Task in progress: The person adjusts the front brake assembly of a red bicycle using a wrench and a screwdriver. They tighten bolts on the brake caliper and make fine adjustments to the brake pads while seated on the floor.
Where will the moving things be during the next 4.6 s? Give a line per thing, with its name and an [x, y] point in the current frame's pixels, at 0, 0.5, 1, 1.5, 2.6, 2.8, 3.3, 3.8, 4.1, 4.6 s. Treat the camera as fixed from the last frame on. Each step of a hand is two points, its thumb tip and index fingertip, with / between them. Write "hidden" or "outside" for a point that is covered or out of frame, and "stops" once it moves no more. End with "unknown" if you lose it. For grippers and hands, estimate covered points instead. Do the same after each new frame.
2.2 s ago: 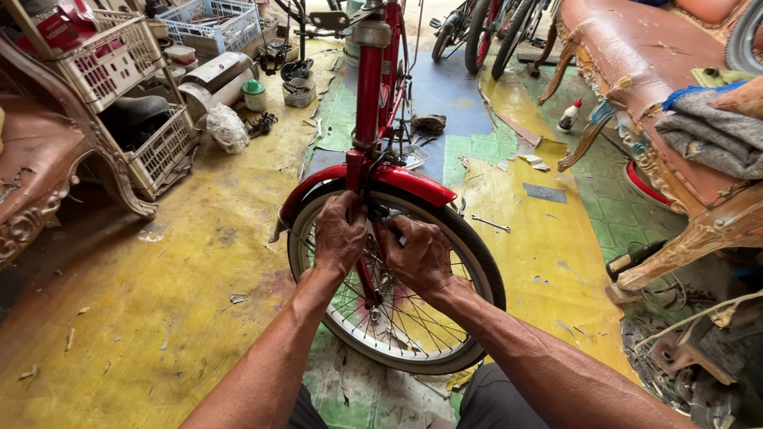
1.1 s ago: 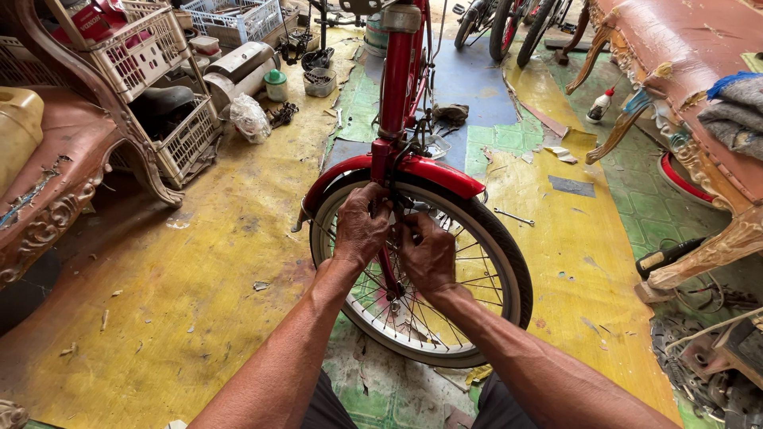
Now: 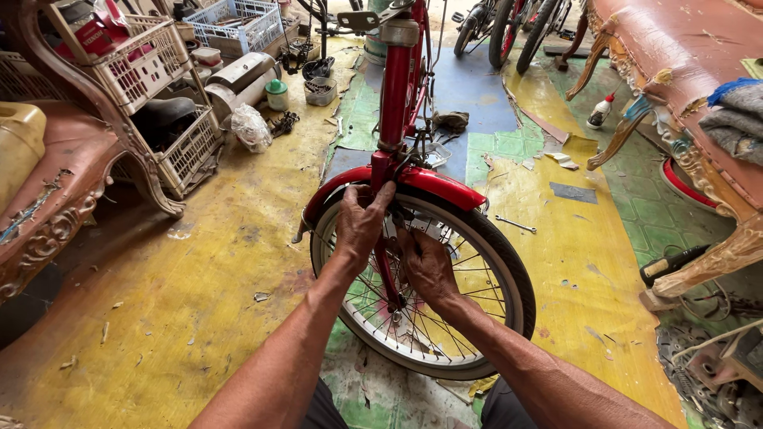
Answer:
small metal wrench: [408, 234] [400, 229] [401, 228] [403, 228] [408, 233] [408, 240] [423, 246] [423, 250] [414, 249] [417, 240]
left hand: [393, 189]/[376, 191] [397, 196]/[398, 195] [399, 198]/[397, 197] [399, 197]/[398, 199] [388, 213]/[396, 220] [397, 233]/[394, 227] [424, 224]/[401, 241] [403, 230]/[394, 236] [406, 223]/[359, 210] [404, 227]/[385, 207]
right hand: [401, 235]/[395, 248] [397, 242]/[395, 243] [400, 241]/[396, 244] [405, 252]/[404, 247] [403, 242]/[402, 253] [417, 226]/[413, 261] [419, 218]/[407, 242] [421, 212]/[410, 238] [411, 223]/[410, 254] [406, 242]/[405, 254]

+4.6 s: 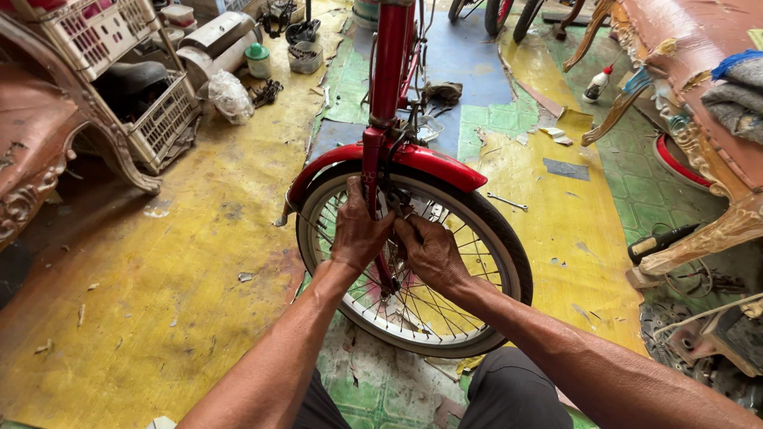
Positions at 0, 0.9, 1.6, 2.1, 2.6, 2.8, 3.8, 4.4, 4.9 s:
small metal wrench: [408, 219] [400, 214] [405, 206] [409, 206] stops
left hand: [394, 205]/[374, 184] [392, 205]/[374, 186] [408, 206]/[377, 183] [408, 205]/[379, 182] [408, 205]/[380, 180] [407, 205]/[380, 181] [411, 202]/[380, 181] [400, 203]/[381, 177] [377, 181]/[387, 181]
right hand: [396, 222]/[395, 234] [397, 225]/[391, 231] [411, 214]/[418, 223] [412, 211]/[420, 219] [418, 203]/[429, 218] [415, 202]/[426, 212] [417, 211]/[433, 231] [418, 206]/[432, 222] [413, 208]/[431, 217]

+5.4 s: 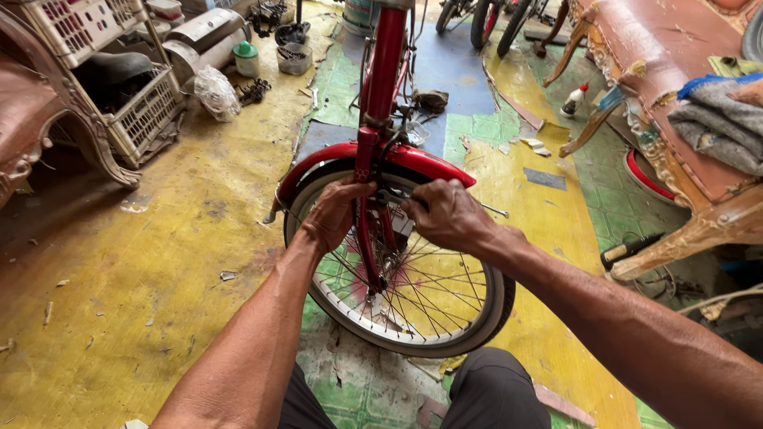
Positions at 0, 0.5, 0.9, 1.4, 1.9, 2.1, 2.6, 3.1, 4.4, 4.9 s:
small metal wrench: [398, 200] [405, 204] [398, 202] [396, 204] [404, 222] [404, 223] [402, 219] [402, 209] stops
left hand: [373, 185]/[377, 183] [372, 184]/[378, 183] [372, 184]/[377, 181] [374, 185]/[377, 184] [374, 186]/[379, 183] [375, 184]/[379, 183] [374, 185]/[379, 182] [375, 185]/[379, 182] [388, 157]/[387, 182] [386, 156]/[392, 175]
right hand: [405, 205]/[418, 225] [412, 208]/[422, 225] [403, 209]/[415, 222] [403, 203]/[417, 224] [410, 225]/[416, 233] [403, 228]/[403, 230] [402, 224]/[399, 230] [398, 217]/[400, 224] [415, 238]/[425, 227] [426, 232]/[437, 219]

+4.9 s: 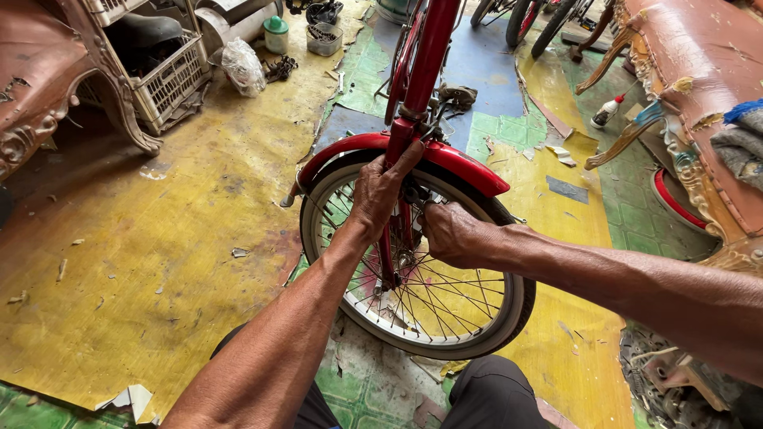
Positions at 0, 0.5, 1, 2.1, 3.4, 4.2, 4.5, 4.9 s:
right hand: [443, 232]/[456, 220] [432, 236]/[447, 226] [449, 236]/[442, 212] [413, 213]/[419, 226] [436, 226]/[429, 216] [414, 214]/[425, 225] [418, 213]/[421, 223] [425, 224]/[426, 224]

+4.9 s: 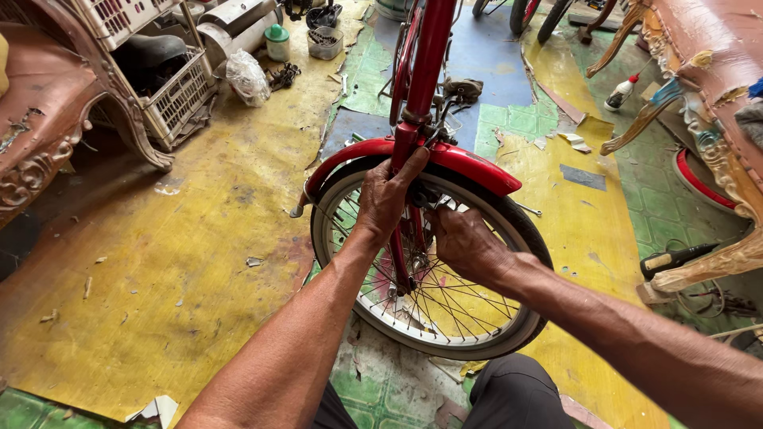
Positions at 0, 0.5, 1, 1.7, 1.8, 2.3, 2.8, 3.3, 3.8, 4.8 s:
right hand: [435, 223]/[436, 223] [435, 220]/[435, 227] [445, 224]/[445, 230] [446, 221]/[443, 231] [442, 220]/[445, 229] [433, 218]/[434, 232] [436, 218]/[440, 230] [452, 232]/[446, 219] [455, 228]/[449, 212] [426, 216]/[431, 238]

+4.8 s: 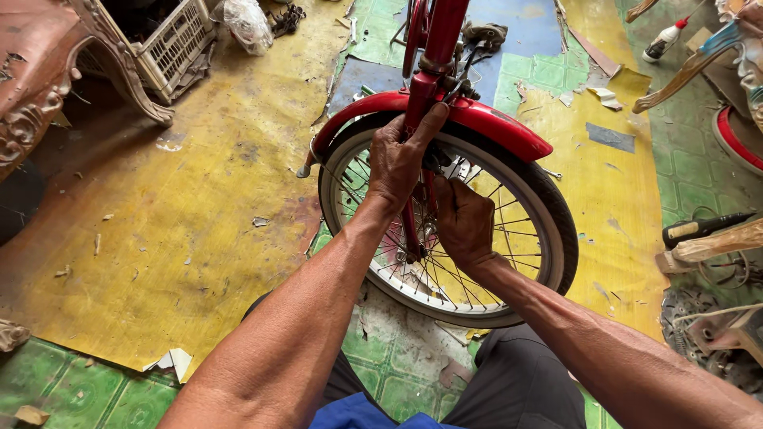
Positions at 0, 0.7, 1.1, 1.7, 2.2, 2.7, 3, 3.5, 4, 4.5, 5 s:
small metal wrench: [446, 174] [438, 178] [454, 171] [450, 175] [458, 167] [462, 164] [462, 165] [450, 166] [448, 166] stops
right hand: [438, 178]/[443, 201] [431, 178]/[432, 198] [444, 183]/[440, 202] [456, 194]/[451, 201] [485, 203]/[493, 189] [498, 191]/[500, 175] [507, 187]/[511, 173] [447, 173]/[452, 187] [453, 183]/[452, 186] [434, 176]/[435, 195] [437, 179]/[440, 192]

